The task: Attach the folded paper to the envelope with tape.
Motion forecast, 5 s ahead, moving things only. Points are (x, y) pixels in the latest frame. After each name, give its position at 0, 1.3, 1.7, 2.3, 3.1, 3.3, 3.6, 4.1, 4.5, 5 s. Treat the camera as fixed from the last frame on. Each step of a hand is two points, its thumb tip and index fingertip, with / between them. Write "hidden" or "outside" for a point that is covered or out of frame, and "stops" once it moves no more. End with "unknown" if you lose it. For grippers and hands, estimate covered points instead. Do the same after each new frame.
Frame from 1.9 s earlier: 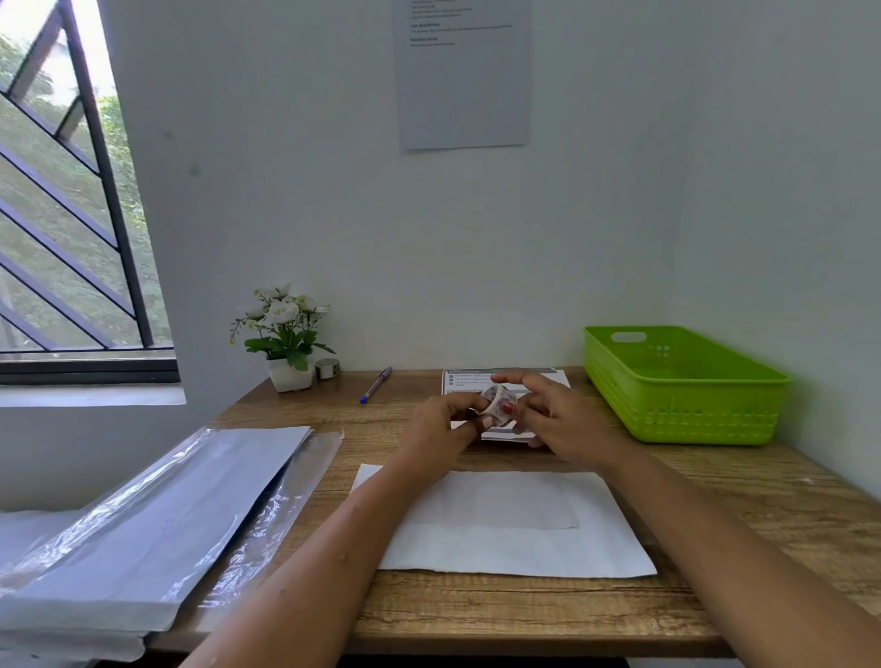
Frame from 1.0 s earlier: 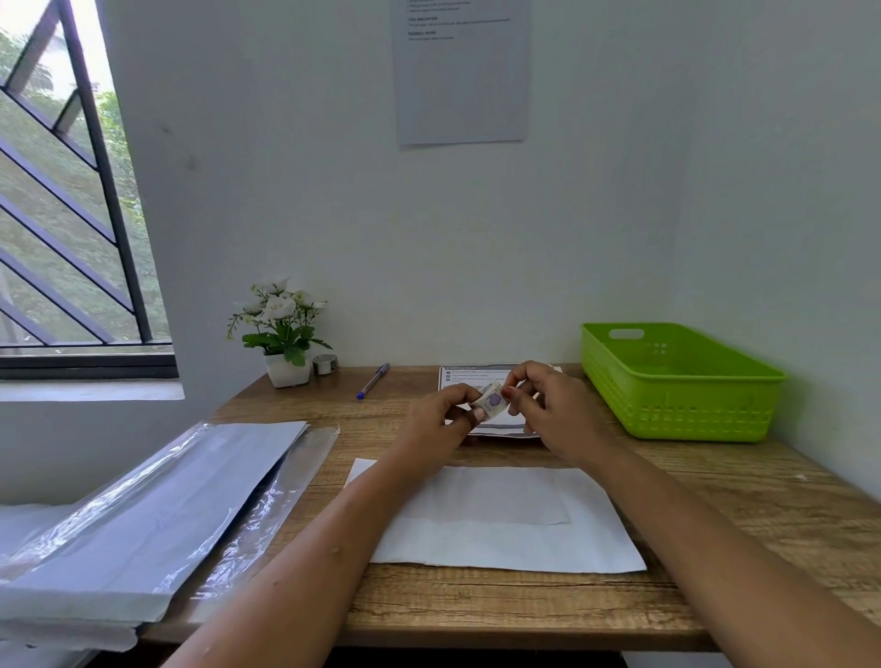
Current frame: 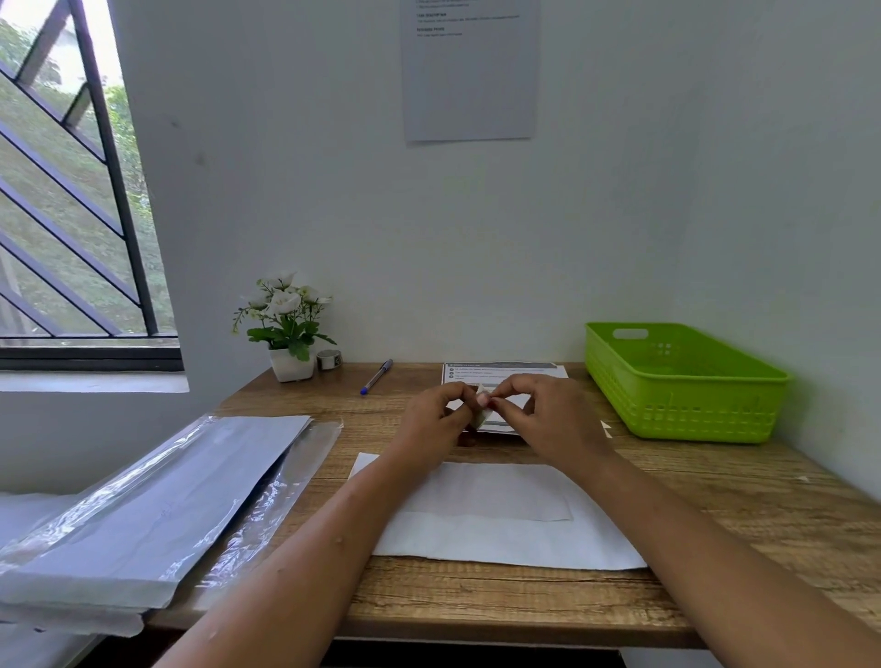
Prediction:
small patterned tape roll: (476, 409) (335, 382) (316, 392) stops
piece of patterned tape: hidden (387, 417) (388, 442) (467, 385) (576, 445) (576, 453) (580, 471) (584, 479) stops
left hand: (484, 399)/(487, 414) (334, 391)/(329, 388) (306, 399)/(306, 391) (470, 375)/(468, 369) (571, 462)/(559, 418) (563, 475)/(558, 429) (582, 495)/(565, 439) (584, 492)/(573, 458) (583, 490)/(573, 459) (583, 487)/(578, 468)
right hand: (486, 396)/(490, 399) (390, 427)/(386, 415) (394, 432)/(386, 423) (470, 396)/(471, 357) (582, 426)/(575, 412) (577, 440)/(571, 421) (581, 457)/(575, 429) (579, 467)/(574, 445) (582, 471)/(575, 454) (580, 466)/(586, 457)

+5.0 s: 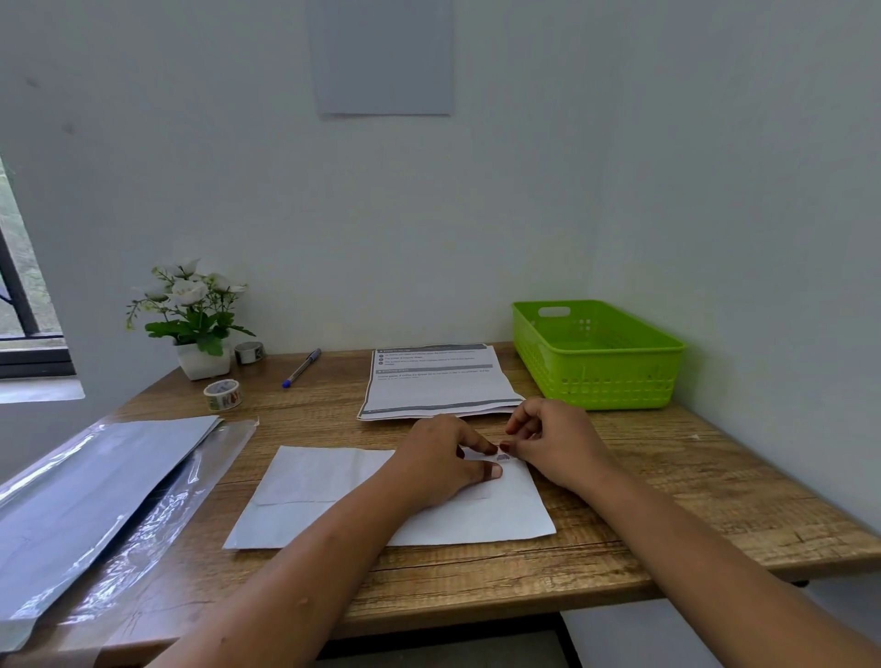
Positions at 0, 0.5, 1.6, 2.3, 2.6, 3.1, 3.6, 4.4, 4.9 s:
right hand: (501, 443)/(506, 434) (505, 443)/(512, 437) (511, 467)/(511, 439) (510, 475)/(510, 441) (499, 459)/(503, 437) (507, 472)/(503, 437) (491, 458)/(502, 436) (512, 457)/(505, 432) (493, 450)/(506, 428)

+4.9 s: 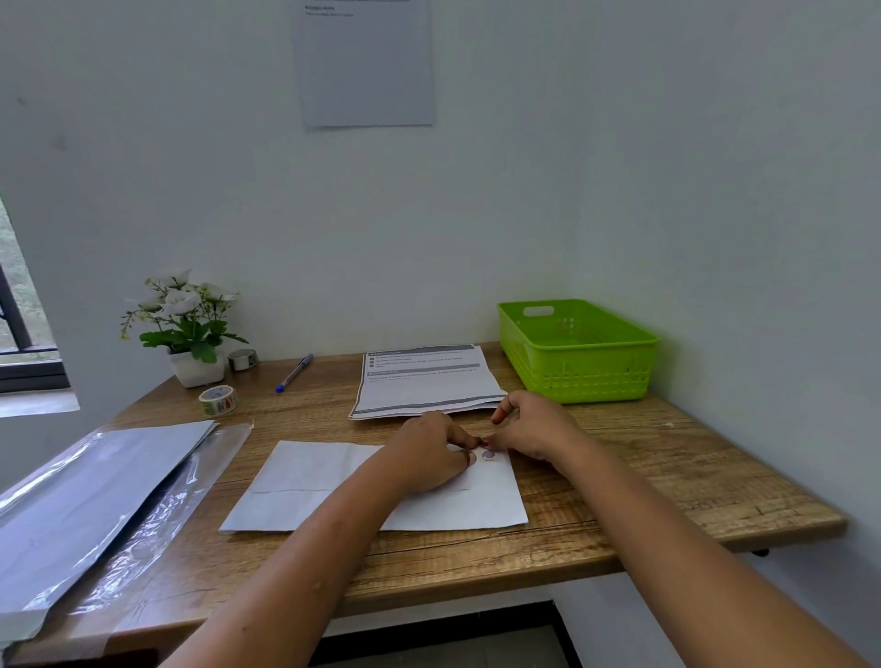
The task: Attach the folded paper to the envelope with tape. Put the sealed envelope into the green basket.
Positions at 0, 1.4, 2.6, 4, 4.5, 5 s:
piece of patterned tape: (487, 453) (488, 452) (510, 188) hidden hidden hidden
white envelope: (385, 489) (392, 484) (500, 289) (608, 341) stops
left hand: (474, 449)/(479, 439) (300, 469)/(271, 428) (465, 359)/(463, 325) (355, 377)/(375, 363) outside outside
right hand: (480, 444)/(492, 422) (518, 443)/(500, 423) (506, 337)/(523, 303) (357, 343)/(343, 330) outside outside/(23, 594)

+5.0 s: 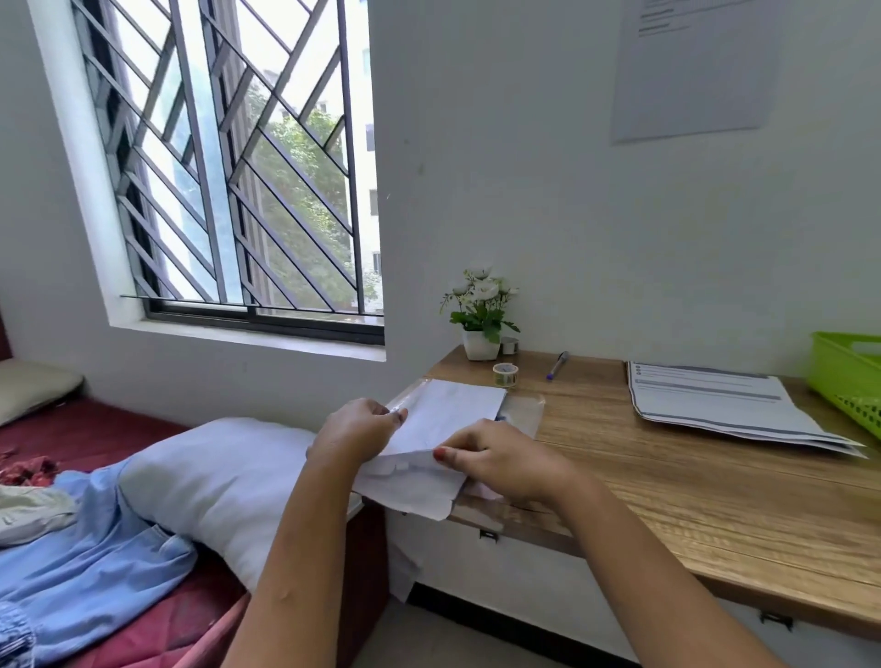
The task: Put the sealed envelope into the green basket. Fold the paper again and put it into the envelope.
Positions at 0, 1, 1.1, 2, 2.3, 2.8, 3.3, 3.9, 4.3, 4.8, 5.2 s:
white envelope: (438, 420) (604, 430) (620, 460) (626, 446) (621, 432) (630, 434) (631, 433) (581, 421) (538, 414) (528, 422) (528, 422)
left hand: (397, 405)/(387, 418) (759, 447)/(745, 371) (782, 493)/(750, 421) (640, 445)/(662, 427) (725, 495)/(697, 453) (738, 500)/(709, 458) (740, 504)/(723, 482) (616, 455)/(627, 448) (549, 433)/(573, 421) (651, 397)/(653, 397) (683, 412)/(645, 377)
right hand: (433, 446)/(441, 472) (767, 446)/(774, 412) (784, 491)/(802, 432) (733, 514)/(730, 482) (731, 512)/(753, 501) (747, 511)/(745, 481) (746, 507)/(749, 490) (632, 501)/(618, 469) (568, 491)/(555, 498) (746, 424)/(749, 422) (747, 404)/(766, 400)

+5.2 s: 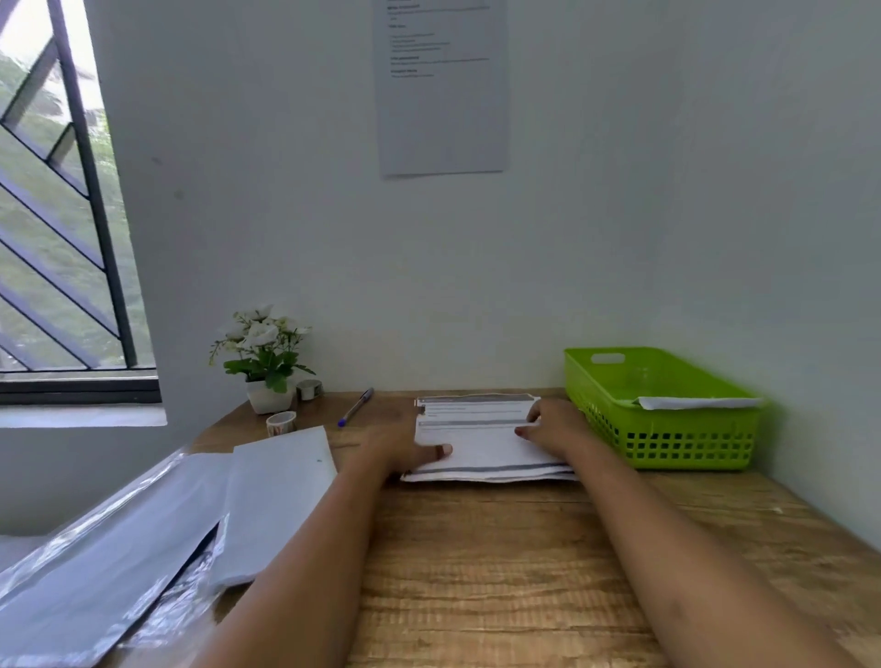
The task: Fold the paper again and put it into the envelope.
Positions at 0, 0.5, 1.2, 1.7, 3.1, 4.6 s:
stack of printed sheets: (482, 441) (490, 491) (475, 476) (476, 470) (467, 501) (467, 501)
printed paper sheet: (480, 435) (489, 484) (472, 466) (475, 455) (481, 469) (471, 475)
left hand: (453, 448)/(427, 413) (437, 436)/(419, 418) (419, 409)/(402, 392) (428, 410)/(426, 382) (455, 459)/(451, 461) (438, 476)/(432, 444)
right hand: (510, 428)/(529, 419) (532, 445)/(547, 436) (530, 405)/(535, 397) (513, 398)/(521, 364) (521, 454)/(519, 449) (486, 524)/(452, 454)

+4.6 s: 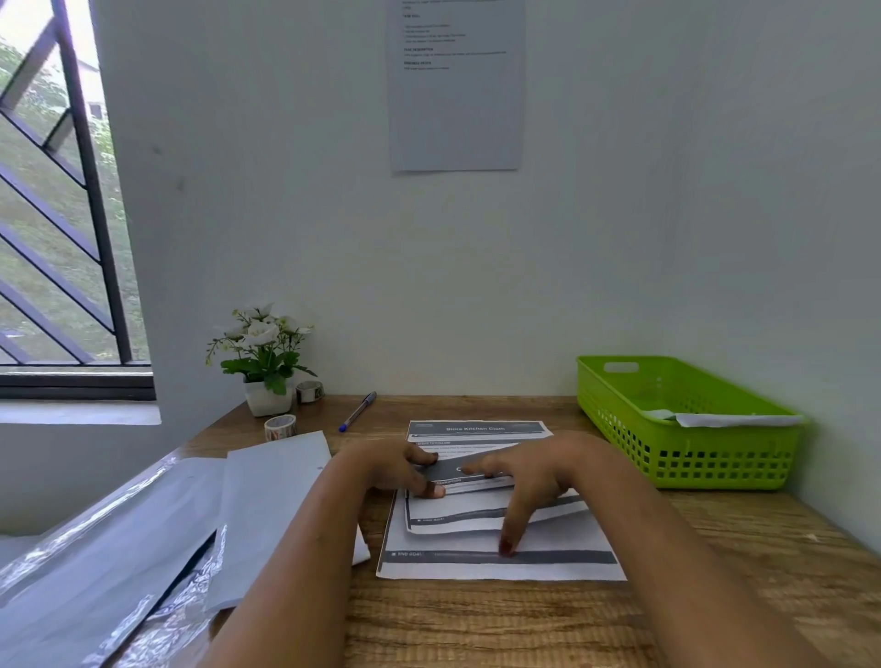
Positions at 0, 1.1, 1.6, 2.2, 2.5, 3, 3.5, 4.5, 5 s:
stack of printed sheets: (485, 541) (485, 541) (485, 541) (463, 493) (481, 467) (505, 443) (523, 444) stops
printed paper sheet: (482, 489) (467, 468) (472, 470) (448, 447) (428, 445) (438, 434) (489, 465) (529, 583) (538, 586)
left hand: (445, 488)/(438, 453) (451, 453)/(453, 439) (465, 475)/(444, 439) (447, 469)/(404, 436) (419, 451)/(395, 435) (426, 427)/(412, 412) (475, 465)/(474, 452) (395, 614)/(449, 568) (209, 595)/(273, 580)
right hand: (498, 543)/(461, 465) (471, 467)/(473, 441) (481, 474)/(495, 444) (456, 529)/(487, 481) (467, 484)/(502, 446) (502, 451)/(526, 426) (521, 396)/(544, 361) (629, 572)/(592, 543) (373, 636)/(403, 539)

